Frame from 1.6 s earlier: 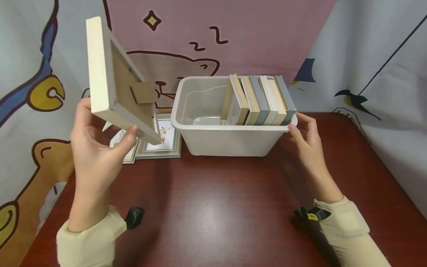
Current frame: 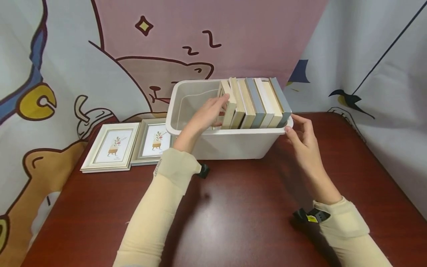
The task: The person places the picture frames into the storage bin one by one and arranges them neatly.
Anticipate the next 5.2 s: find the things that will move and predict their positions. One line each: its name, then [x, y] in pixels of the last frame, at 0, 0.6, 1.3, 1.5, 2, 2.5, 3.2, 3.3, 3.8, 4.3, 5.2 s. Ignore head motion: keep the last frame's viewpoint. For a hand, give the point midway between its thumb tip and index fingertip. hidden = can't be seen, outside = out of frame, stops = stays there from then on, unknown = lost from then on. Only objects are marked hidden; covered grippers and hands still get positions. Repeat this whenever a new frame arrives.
blue-gray picture frame: [155, 142] [155, 142] [155, 142] [155, 142] [155, 142] [155, 142] [145, 148] [143, 150] [141, 151] [141, 151] [134, 127]
left hand: [234, 104] [236, 110] [225, 94] [208, 89] [165, 103] [170, 131] [170, 148] [168, 151] [168, 155] [163, 153] [148, 137]

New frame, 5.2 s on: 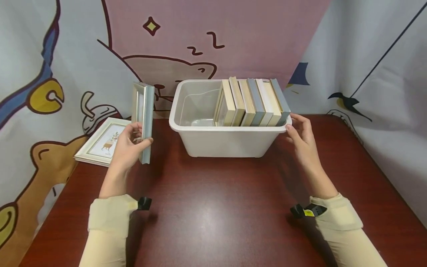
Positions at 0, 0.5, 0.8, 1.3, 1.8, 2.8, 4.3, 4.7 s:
blue-gray picture frame: [143, 120] [136, 86] [142, 63] [182, 55] [219, 80] [222, 103] stops
left hand: [152, 133] [151, 114] [160, 101] [196, 96] [222, 112] [223, 110] [158, 93] [135, 119]

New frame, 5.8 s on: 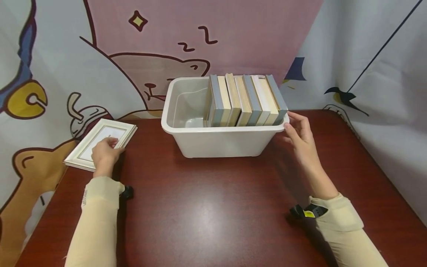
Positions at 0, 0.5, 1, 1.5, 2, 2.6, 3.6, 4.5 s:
white picture frame: [101, 144] [105, 147] [113, 142] [125, 145] [126, 145] [119, 101] [201, 72] [212, 101]
left hand: [123, 144] [127, 148] [123, 135] [128, 124] [130, 127] [105, 94] [201, 87] [215, 104]

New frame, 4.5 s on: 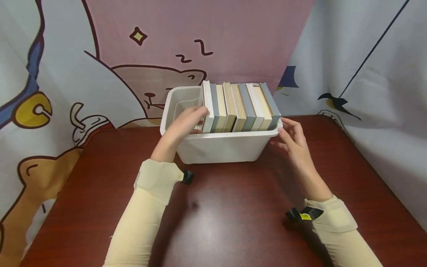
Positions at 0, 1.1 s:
white picture frame: [207, 108] [180, 107]
left hand: [211, 111] [188, 99]

